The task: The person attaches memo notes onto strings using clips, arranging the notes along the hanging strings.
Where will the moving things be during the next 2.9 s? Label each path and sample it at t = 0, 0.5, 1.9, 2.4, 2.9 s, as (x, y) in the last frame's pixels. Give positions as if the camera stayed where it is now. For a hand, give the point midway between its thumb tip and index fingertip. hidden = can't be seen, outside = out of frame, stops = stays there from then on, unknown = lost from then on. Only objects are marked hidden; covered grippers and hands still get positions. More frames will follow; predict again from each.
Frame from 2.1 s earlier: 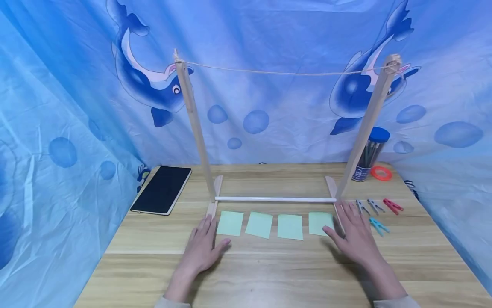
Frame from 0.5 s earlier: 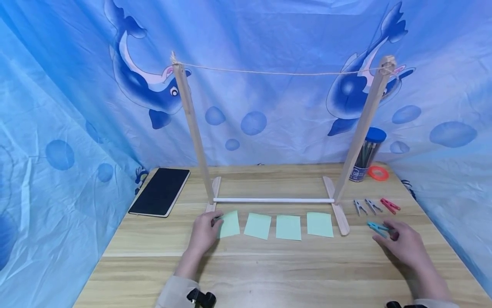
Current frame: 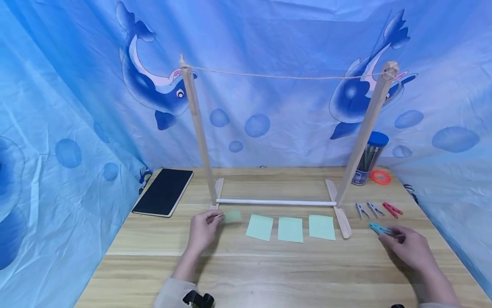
light green memo note: (231, 217) (226, 205) (220, 168) (219, 152) (215, 135)
turquoise plastic clip: (380, 229) (380, 215) (320, 163) (299, 139) (278, 104)
left hand: (218, 217) (214, 211) (202, 159) (200, 142) (195, 122)
right hand: (383, 231) (385, 214) (324, 159) (302, 135) (282, 97)

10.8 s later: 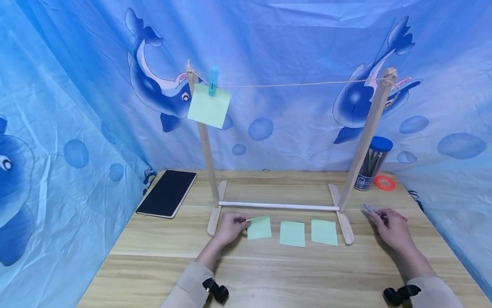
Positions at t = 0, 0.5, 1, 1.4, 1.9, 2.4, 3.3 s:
light green memo note: (259, 228) (254, 213) (255, 202) (253, 183) (256, 172) (261, 163) (255, 123)
gray plastic clip: (371, 211) (370, 211) (373, 205) (371, 195) (363, 185) (345, 162) (313, 90)
left hand: (246, 224) (240, 212) (239, 201) (235, 180) (238, 170) (241, 154) (236, 109)
right hand: (374, 215) (378, 208) (377, 202) (376, 193) (367, 180) (349, 156) (318, 77)

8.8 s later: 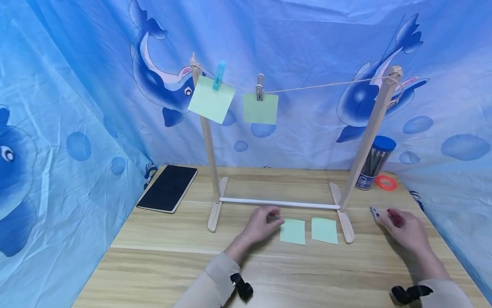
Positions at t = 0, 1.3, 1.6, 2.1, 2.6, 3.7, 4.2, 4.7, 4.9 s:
light green memo note: (293, 231) (287, 229) (286, 227) (288, 214) (287, 201) (294, 165) (300, 149) (306, 133) (307, 128)
gray plastic clip: (375, 214) (379, 215) (378, 209) (381, 204) (387, 197) (408, 150) (418, 120) (389, 87) (372, 78)
left hand: (279, 218) (276, 221) (275, 218) (276, 210) (274, 191) (278, 155) (283, 141) (288, 124) (288, 121)
right hand: (385, 214) (382, 218) (385, 210) (384, 204) (395, 192) (421, 139) (434, 104) (402, 68) (381, 55)

